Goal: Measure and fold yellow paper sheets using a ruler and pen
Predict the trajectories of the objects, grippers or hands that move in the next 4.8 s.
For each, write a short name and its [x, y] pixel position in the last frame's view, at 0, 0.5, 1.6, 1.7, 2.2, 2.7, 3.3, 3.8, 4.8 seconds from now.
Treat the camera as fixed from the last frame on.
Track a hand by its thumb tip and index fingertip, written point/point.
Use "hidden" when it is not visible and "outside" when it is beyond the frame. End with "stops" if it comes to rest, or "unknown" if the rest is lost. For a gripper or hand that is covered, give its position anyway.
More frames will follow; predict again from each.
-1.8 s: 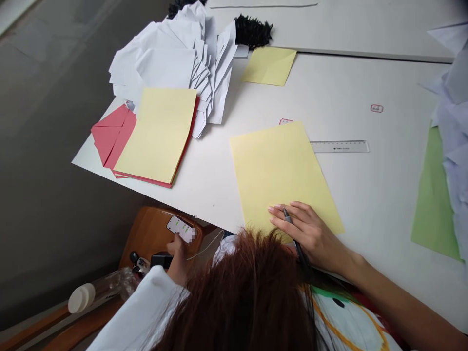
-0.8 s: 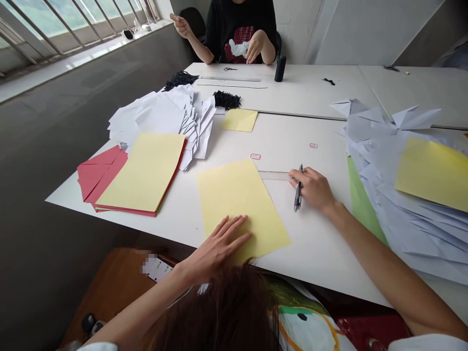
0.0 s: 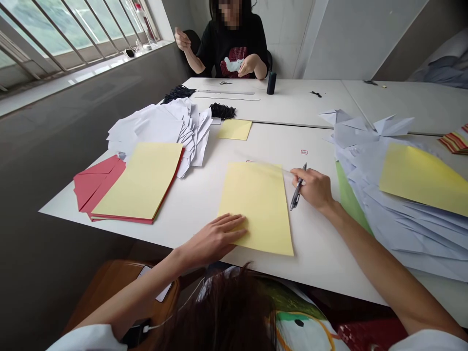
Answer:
yellow paper sheet: [254, 204] [263, 220] [247, 218] stops
clear plastic ruler: [274, 167] [278, 186] [277, 174] [276, 172] [274, 169] [269, 167] stops
black and silver pen: [298, 187] [302, 200] [285, 196] [286, 194] [284, 196] stops
left hand: [235, 243]/[251, 235] [238, 248]/[255, 247] [270, 203]/[273, 197] [269, 203]/[274, 198] [255, 192]/[250, 178] [256, 192]/[247, 175] stops
right hand: [298, 178]/[292, 173] [299, 189]/[291, 187] [283, 184]/[276, 182] [283, 185]/[276, 182] [282, 184]/[273, 182] [281, 187]/[269, 177] stops

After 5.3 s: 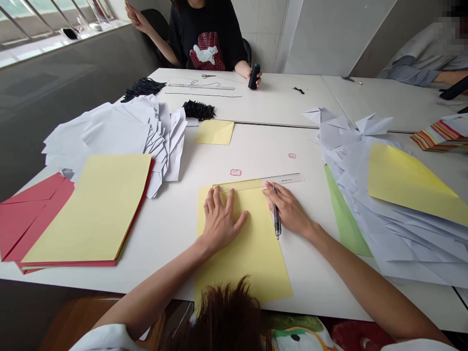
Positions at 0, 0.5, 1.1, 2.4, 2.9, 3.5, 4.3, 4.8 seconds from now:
clear plastic ruler: [258, 183] [258, 183] [258, 183] [259, 183] [258, 184] [257, 183] [258, 183] [267, 189]

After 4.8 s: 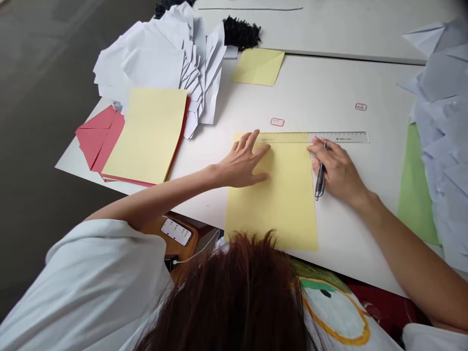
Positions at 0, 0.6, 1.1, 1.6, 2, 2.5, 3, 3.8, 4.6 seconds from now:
yellow paper sheet: [273, 185] [275, 184] [278, 176] [291, 177] [287, 171] [292, 173] [315, 176] [314, 185] [321, 174]
clear plastic ruler: [313, 137] [301, 149] [311, 148] [329, 133] [302, 157] [309, 160] [313, 158] [314, 164] [316, 151]
black and silver pen: [321, 171] [331, 172] [338, 171] [353, 163] [334, 181] [337, 184] [324, 187] [325, 191] [327, 184]
left hand: [269, 178]/[270, 149] [266, 182]/[266, 156] [263, 179]/[256, 154] [265, 188]/[264, 163] [274, 203]/[276, 173] [284, 213]/[282, 187] [298, 219]/[303, 194] [291, 230]/[303, 221] [292, 186]/[290, 163]
right hand: [315, 161]/[305, 147] [321, 161]/[316, 154] [331, 163]/[328, 156] [351, 157]/[346, 143] [331, 169]/[323, 165] [334, 172]/[324, 165] [319, 174]/[308, 162] [320, 178]/[309, 168] [323, 171]/[312, 156]

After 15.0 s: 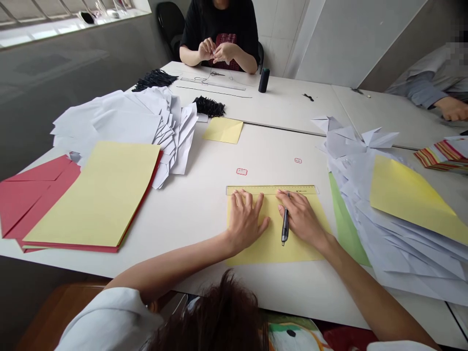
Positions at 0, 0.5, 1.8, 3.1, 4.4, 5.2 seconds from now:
black and silver pen: [286, 218] [287, 197] [290, 169] stops
left hand: [268, 218]/[260, 194] [271, 215]/[260, 192] [266, 202]/[260, 196] [271, 212]/[264, 192] stops
right hand: [281, 207]/[274, 195] [276, 188]/[277, 190] [273, 173]/[275, 173] [278, 174]/[284, 177] stops

